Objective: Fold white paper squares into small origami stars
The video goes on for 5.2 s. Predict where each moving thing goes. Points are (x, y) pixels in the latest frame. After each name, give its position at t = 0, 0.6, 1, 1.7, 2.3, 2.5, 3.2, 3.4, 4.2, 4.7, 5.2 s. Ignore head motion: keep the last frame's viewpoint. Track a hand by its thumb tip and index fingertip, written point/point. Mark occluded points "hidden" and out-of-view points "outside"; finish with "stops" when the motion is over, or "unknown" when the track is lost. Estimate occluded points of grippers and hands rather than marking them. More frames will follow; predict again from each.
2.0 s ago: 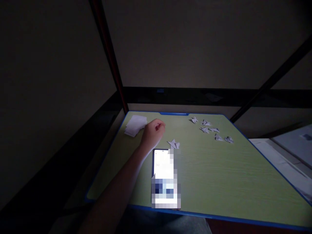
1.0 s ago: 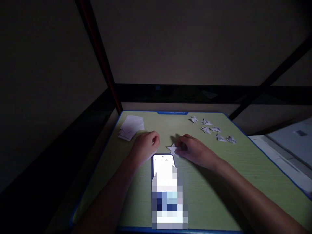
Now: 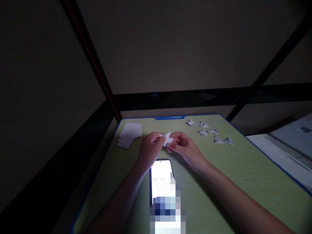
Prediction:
white origami paper star: (167, 139) (164, 143) (163, 142) (161, 142) (162, 142) (164, 143) (172, 141) (182, 143) (178, 141) stops
left hand: (164, 138)/(165, 140) (165, 144)/(165, 149) (164, 143)/(163, 148) (165, 145)/(165, 148) (167, 146)/(166, 150) (168, 147)/(168, 153) (165, 144)/(165, 143) (157, 140)/(157, 137) (158, 142)/(159, 146) (159, 143)/(160, 148) (160, 144)/(160, 150)
right hand: (167, 144)/(170, 139) (168, 147)/(170, 142) (168, 146)/(167, 147) (168, 144)/(168, 149) (166, 150)/(169, 149) (166, 148)/(172, 150) (177, 139)/(178, 144) (192, 137)/(194, 140) (183, 143)/(182, 142) (180, 145)/(179, 141) (179, 145)/(178, 139)

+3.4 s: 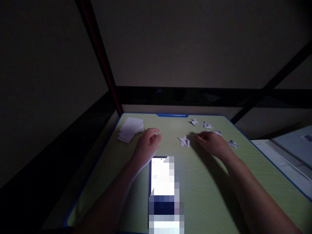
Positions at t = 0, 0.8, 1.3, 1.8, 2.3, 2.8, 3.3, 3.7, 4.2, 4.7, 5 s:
white origami paper star: (184, 141) (180, 139) (179, 139) (180, 139) (183, 138) (175, 142) (173, 144) (172, 146) stops
left hand: (160, 136)/(160, 133) (160, 138)/(161, 142) (161, 139)/(162, 145) (162, 141)/(162, 146) (163, 142)/(163, 148) (175, 147)/(174, 149) (171, 145)/(168, 150) (172, 145)/(173, 144) (170, 145)/(171, 147) (170, 145)/(169, 148) (168, 144)/(167, 148)
right hand: (195, 136)/(197, 139) (185, 141)/(184, 141) (182, 143)/(181, 139) (181, 143)/(181, 137) (178, 142)/(185, 138) (171, 149)/(178, 132) (175, 140)/(175, 136) (176, 141)/(178, 144) stops

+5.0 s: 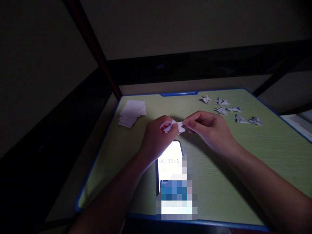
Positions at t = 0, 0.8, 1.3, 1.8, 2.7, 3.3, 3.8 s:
white origami paper star: (177, 127) (178, 128) (177, 127) (177, 128) (179, 124) (183, 125) (186, 124)
left hand: (175, 125)/(174, 130) (177, 127)/(176, 130) (175, 124)/(174, 125) (175, 125)/(175, 126) (177, 123)/(178, 120) (178, 123)/(178, 125) (178, 125)/(178, 127)

